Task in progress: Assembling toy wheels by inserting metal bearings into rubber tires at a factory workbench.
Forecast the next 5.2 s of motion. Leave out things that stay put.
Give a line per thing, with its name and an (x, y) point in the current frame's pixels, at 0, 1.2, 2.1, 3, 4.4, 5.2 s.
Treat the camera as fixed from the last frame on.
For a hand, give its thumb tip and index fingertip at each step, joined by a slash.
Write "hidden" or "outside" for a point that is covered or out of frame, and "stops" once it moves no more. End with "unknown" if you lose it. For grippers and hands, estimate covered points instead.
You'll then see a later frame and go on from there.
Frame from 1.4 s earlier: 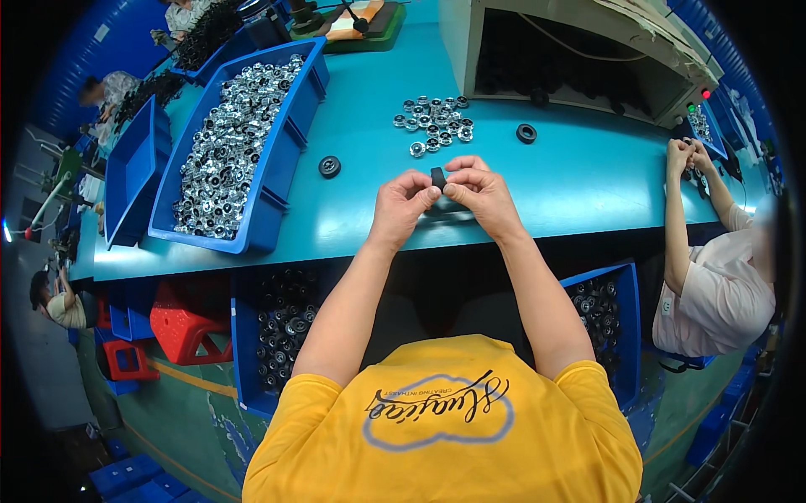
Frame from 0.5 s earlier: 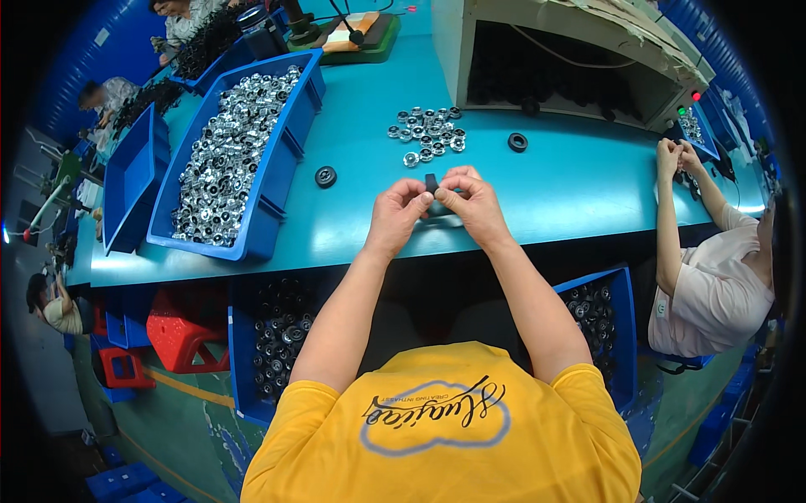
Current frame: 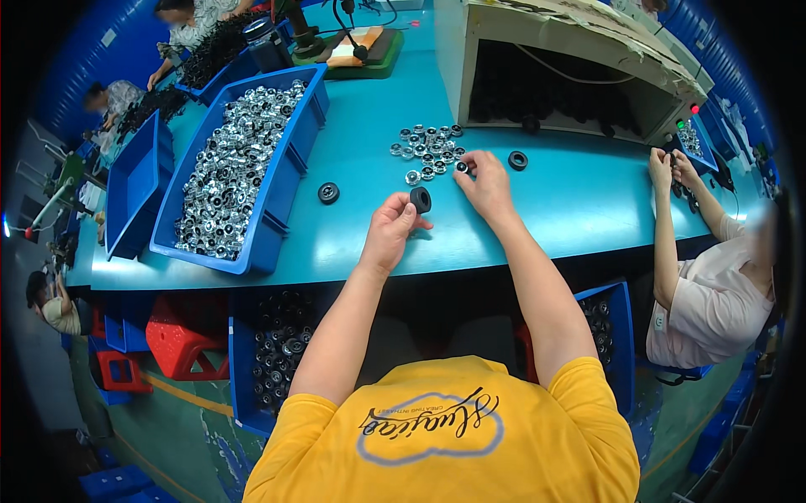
shiny metal bearing: (462, 166) (424, 207) (427, 211) hidden hidden (432, 208)
left hand: (412, 202)/(419, 205) (427, 208)/(428, 196) (427, 212)/(430, 196) (425, 211)/(429, 198) (428, 210)/(433, 200) (439, 224)/(433, 192)
right hand: (456, 175)/(461, 159) (434, 219)/(435, 200) (435, 214)/(437, 203) (437, 213)/(441, 205) (435, 212)/(433, 201) (446, 202)/(438, 197)

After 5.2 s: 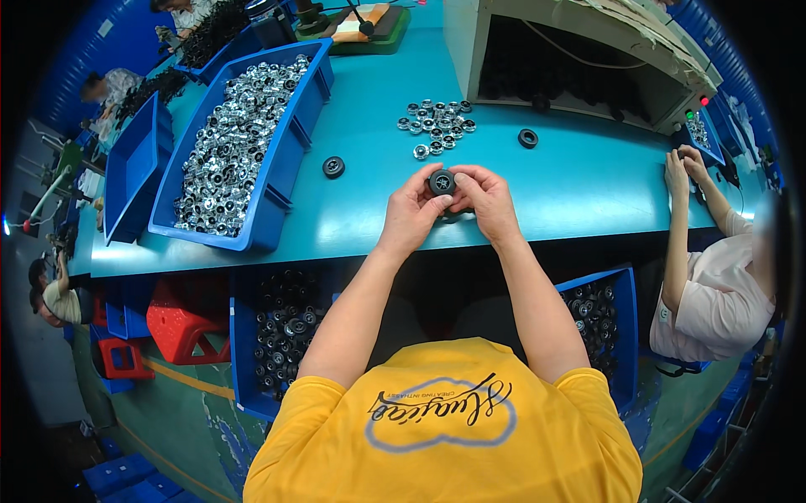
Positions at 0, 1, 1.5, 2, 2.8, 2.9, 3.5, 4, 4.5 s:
black rubber tire: (442, 182) (382, 183) (371, 189) (372, 190) stops
shiny metal bearing: (442, 182) (383, 182) (371, 188) (373, 189) stops
left hand: (448, 199)/(442, 167) (388, 198)/(374, 173) (374, 204)/(365, 184) (377, 202)/(366, 183) (376, 199)/(369, 178) (377, 199)/(370, 179) (381, 201)/(372, 179) (374, 194)/(368, 182) (368, 187)/(367, 183)
right hand: (456, 177)/(448, 172) (452, 180)/(447, 174) (400, 199)/(391, 189) (398, 196)/(389, 191) (390, 185)/(387, 179) (392, 184)/(388, 179) (392, 185)/(387, 180) (390, 180)/(392, 178) (386, 180)/(394, 181)

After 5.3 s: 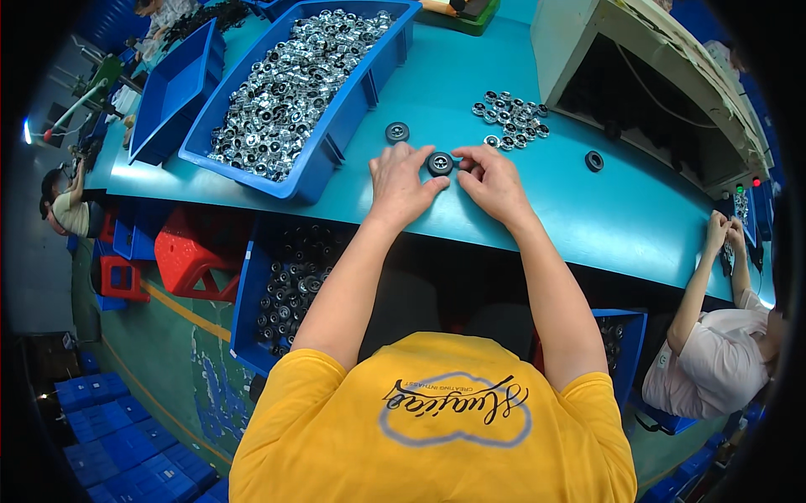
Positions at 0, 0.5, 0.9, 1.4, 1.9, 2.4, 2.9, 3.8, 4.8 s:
black rubber tire: (440, 163) (467, 186) (475, 204) (388, 171) (388, 162) stops
shiny metal bearing: (440, 162) (467, 186) (475, 204) (388, 170) (387, 161) stops
black rubber tire: (593, 161) (593, 161) (593, 161) (593, 161) (593, 161) (540, 182) (510, 183) (516, 195) (521, 190)
left hand: (444, 183)/(431, 152) (471, 206)/(460, 177) (483, 223)/(471, 192) (402, 185)/(382, 162) (437, 195)/(439, 176) (515, 195)/(519, 185) (500, 188)/(501, 187) (505, 202)/(504, 200) (508, 201)/(507, 204)
right hand: (463, 176)/(456, 157) (479, 198)/(473, 178) (488, 211)/(479, 194) (494, 205)/(490, 193) (592, 173)/(604, 159) (535, 198)/(543, 190) (504, 202)/(511, 195) (516, 202)/(513, 207) (520, 201)/(517, 203)

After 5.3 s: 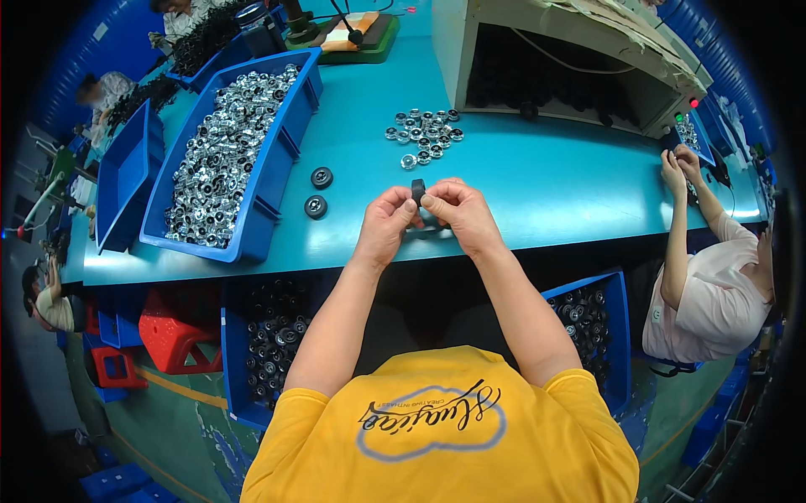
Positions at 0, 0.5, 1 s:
right hand: (422, 199)/(426, 201) (418, 168)/(417, 153) (442, 212)/(435, 197)

